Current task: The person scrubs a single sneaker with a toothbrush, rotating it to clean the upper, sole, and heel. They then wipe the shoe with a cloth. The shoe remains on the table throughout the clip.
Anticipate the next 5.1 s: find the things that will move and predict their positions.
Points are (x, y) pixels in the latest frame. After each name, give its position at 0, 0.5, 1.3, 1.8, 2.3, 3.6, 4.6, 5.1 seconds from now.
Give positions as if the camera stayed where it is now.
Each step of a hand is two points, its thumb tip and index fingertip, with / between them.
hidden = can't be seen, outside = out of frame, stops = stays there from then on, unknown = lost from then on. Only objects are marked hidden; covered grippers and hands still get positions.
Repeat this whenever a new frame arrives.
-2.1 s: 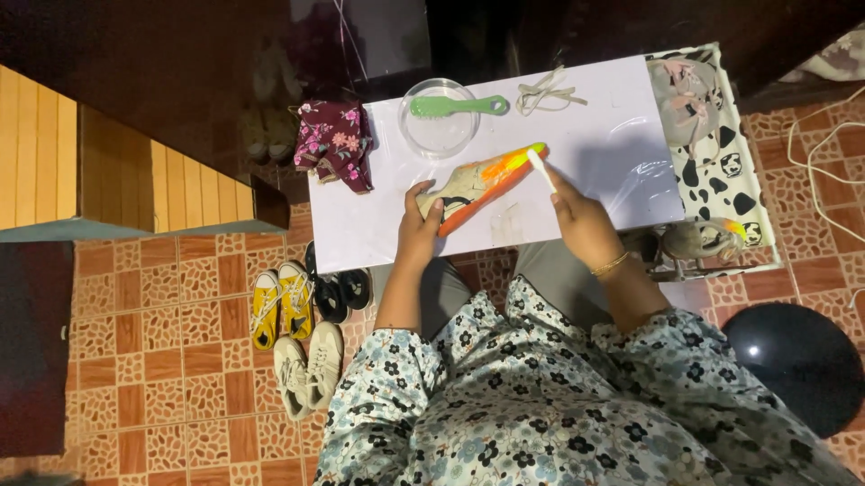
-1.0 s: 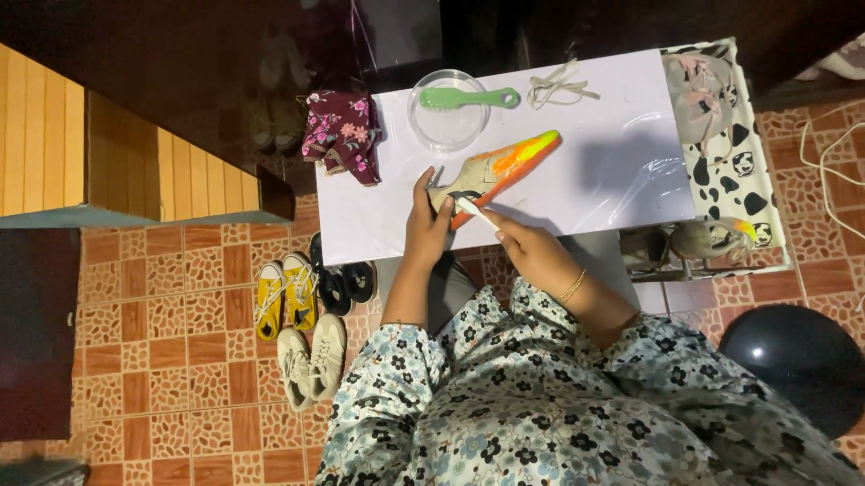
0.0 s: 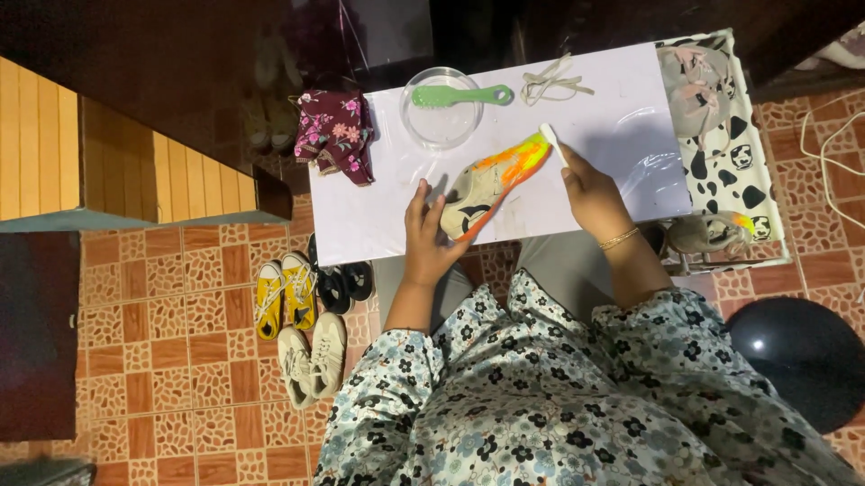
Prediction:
white and yellow toothbrush: (562, 159) (495, 224) (524, 198) (526, 203) (527, 211) (571, 187) (480, 223) (482, 225)
left hand: (472, 232)/(442, 192) (471, 230)/(436, 188) (474, 229)/(447, 181) (480, 238)/(446, 191) (466, 220)/(440, 188) (443, 197)/(426, 181) (458, 208)/(426, 182) (481, 231)/(448, 191)
right hand: (567, 169)/(559, 143) (505, 240)/(492, 226) (519, 203)/(512, 186) (524, 206)/(512, 187) (533, 223)/(523, 216) (572, 195)/(564, 198) (486, 233)/(480, 229) (490, 234)/(488, 239)

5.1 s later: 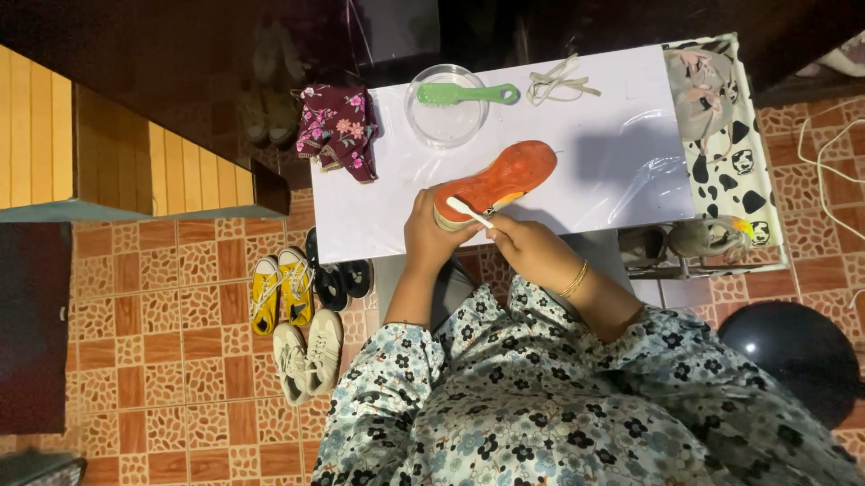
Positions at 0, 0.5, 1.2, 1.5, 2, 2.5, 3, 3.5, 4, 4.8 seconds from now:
beige sneaker with orange sole and neon yellow toe: (495, 184) (494, 183) (495, 178) (492, 178) (512, 171) (504, 171) (517, 179) (522, 189) (519, 184) (517, 183)
white and yellow toothbrush: (487, 224) (491, 226) (515, 217) (516, 218) (522, 215) (551, 187) (560, 183) (554, 198) (515, 213) (549, 173)
left hand: (484, 230)/(451, 189) (483, 229)/(451, 188) (489, 243)/(476, 194) (492, 246)/(462, 186) (470, 223)/(490, 199) (485, 231)/(471, 203) (492, 236)/(489, 219) (503, 241)/(480, 185) (484, 233)/(490, 192) (482, 231)/(489, 192)
right hand: (494, 234)/(492, 238) (498, 237)/(495, 242) (520, 231)/(512, 221) (518, 232)/(514, 222) (523, 227)/(517, 217) (550, 196)/(544, 192) (558, 191)/(551, 187) (556, 204)/(547, 202) (520, 232)/(499, 201) (551, 194)/(536, 156)

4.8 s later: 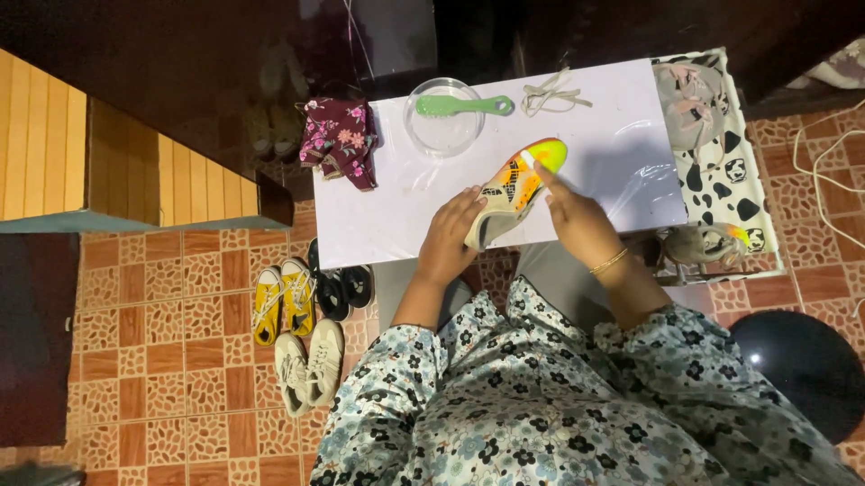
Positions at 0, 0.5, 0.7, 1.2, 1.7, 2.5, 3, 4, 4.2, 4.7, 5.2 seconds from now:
beige sneaker with orange sole and neon yellow toe: (514, 190) (513, 188) (511, 188) (501, 186) (501, 187) (503, 187) (500, 183) (500, 207) stops
white and yellow toothbrush: (545, 180) (572, 164) (565, 166) (549, 188) (542, 194) (508, 232) (543, 223) (533, 238) (533, 237) (534, 228) (529, 226)
left hand: (481, 237)/(486, 199) (480, 237)/(485, 198) (480, 238)/(483, 197) (488, 234)/(463, 183) (493, 233)/(463, 189) (493, 229)/(462, 182) (478, 232)/(471, 218) (485, 222)/(490, 200) (485, 223)/(494, 200) (468, 221)/(483, 206) (467, 217)/(481, 204)
right hand: (547, 200)/(532, 163) (575, 182)/(566, 145) (569, 183)/(559, 148) (549, 204)/(536, 170) (543, 207)/(530, 172) (511, 251)/(490, 218) (547, 241)/(530, 206) (553, 261)/(526, 232) (552, 260)/(522, 230) (548, 250)/(527, 219) (541, 247)/(523, 219)

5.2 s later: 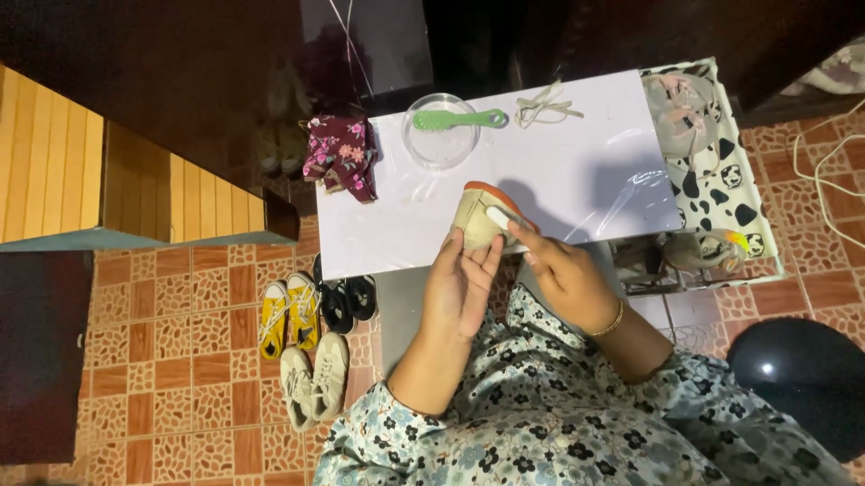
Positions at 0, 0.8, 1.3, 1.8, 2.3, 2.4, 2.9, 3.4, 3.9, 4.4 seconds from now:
beige sneaker with orange sole and neon yellow toe: (487, 217) (487, 218) (491, 219) (482, 228) (449, 216) (445, 217) (443, 216) (473, 226) (486, 239) (488, 220)
white and yellow toothbrush: (520, 236) (521, 243) (513, 255) (535, 234) (520, 266) (532, 246) (524, 259) (510, 276) (519, 263) (525, 228)
left hand: (459, 228)/(473, 215) (459, 228)/(472, 209) (463, 234)/(473, 216) (470, 243)/(474, 220) (479, 268)/(481, 250) (481, 269)/(484, 249) (479, 275)/(479, 252) (470, 276)/(481, 260) (474, 263)/(479, 260) (467, 238)/(469, 250)
right hand: (533, 257)/(514, 229) (534, 262)/(513, 239) (528, 275)/(502, 255) (549, 256)/(526, 229) (545, 282)/(508, 261) (552, 270)/(525, 241) (544, 275)/(508, 257) (536, 290)/(499, 271) (539, 281)/(509, 255) (535, 248)/(513, 219)

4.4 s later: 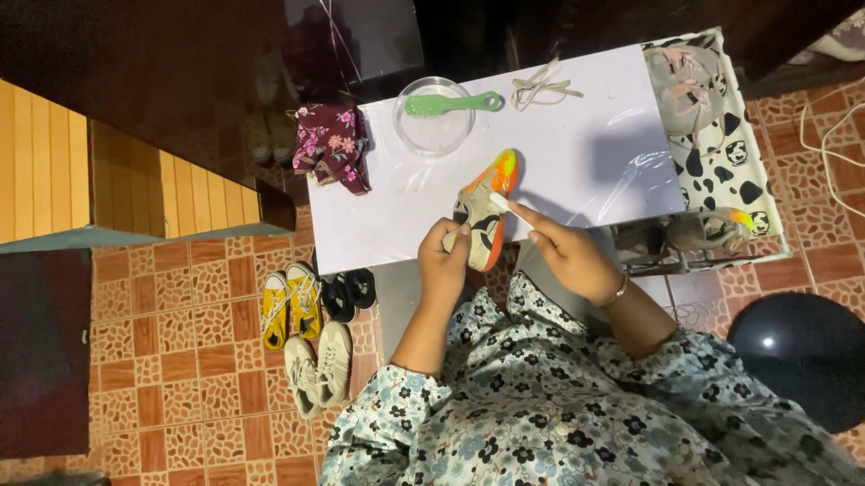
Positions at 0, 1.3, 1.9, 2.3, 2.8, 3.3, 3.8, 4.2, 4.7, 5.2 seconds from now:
beige sneaker with orange sole and neon yellow toe: (485, 209) (490, 194) (491, 195) (492, 192) (483, 198) (481, 198) (478, 201) (472, 183) (480, 201) (488, 214)
white and yellow toothbrush: (523, 217) (538, 179) (520, 200) (565, 184) (484, 141) (478, 135) (488, 142) (530, 193) (559, 237) (551, 264)
left hand: (464, 228)/(466, 241) (462, 222)/(451, 229) (482, 233)/(447, 184) (480, 234)/(458, 191) (480, 232)/(456, 193) (477, 232)/(455, 192) (478, 231)/(455, 203) (478, 228)/(450, 229) (477, 249)/(460, 238) (477, 238)/(496, 225)
right hand: (533, 239)/(511, 208) (538, 193)/(526, 170) (522, 213)/(504, 183) (561, 196)/(569, 170) (500, 153)/(488, 138) (492, 145)/(484, 131) (493, 149)/(482, 137) (536, 191)/(516, 188) (570, 241)/(557, 223) (569, 282)/(552, 265)

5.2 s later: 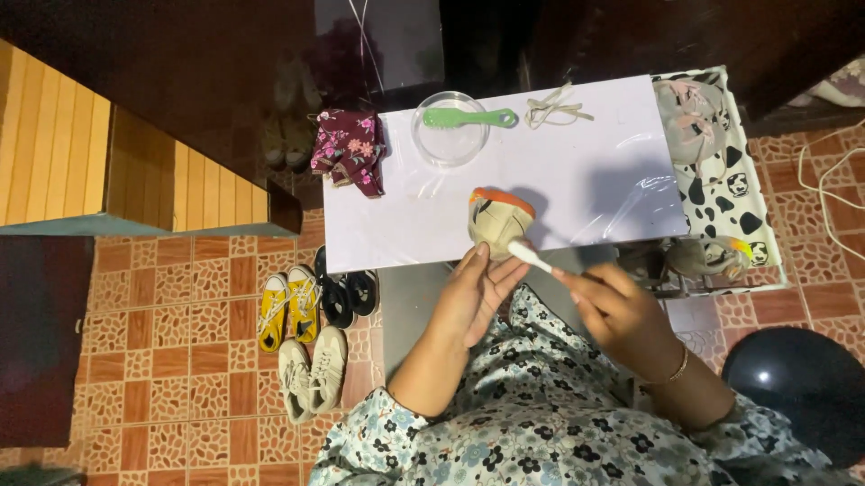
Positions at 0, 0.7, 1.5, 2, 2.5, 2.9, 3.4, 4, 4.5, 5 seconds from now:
beige sneaker with orange sole and neon yellow toe: (499, 221) (498, 227) (494, 224) (491, 224) (490, 230) (491, 226) (453, 220) (442, 196) (465, 180) (505, 188)
white and yellow toothbrush: (557, 273) (556, 242) (534, 271) (531, 271) (552, 244) (520, 276) (540, 264) (530, 276) (529, 264) (528, 275)
left hand: (487, 243)/(505, 232) (490, 252)/(507, 245) (479, 249)/(498, 238) (472, 249)/(494, 239) (469, 247)/(497, 240) (466, 244)/(493, 239) (484, 276)/(495, 270) (480, 276)/(489, 263) (462, 266)/(468, 261) (462, 264)/(453, 279)
right hand: (573, 291)/(558, 274) (579, 266)/(561, 248) (555, 287)/(539, 276) (550, 288)/(534, 277) (560, 263)/(549, 247) (542, 288)/(527, 279) (561, 286)/(546, 274) (550, 294)/(535, 282) (555, 285)/(536, 269) (550, 291)/(535, 281)

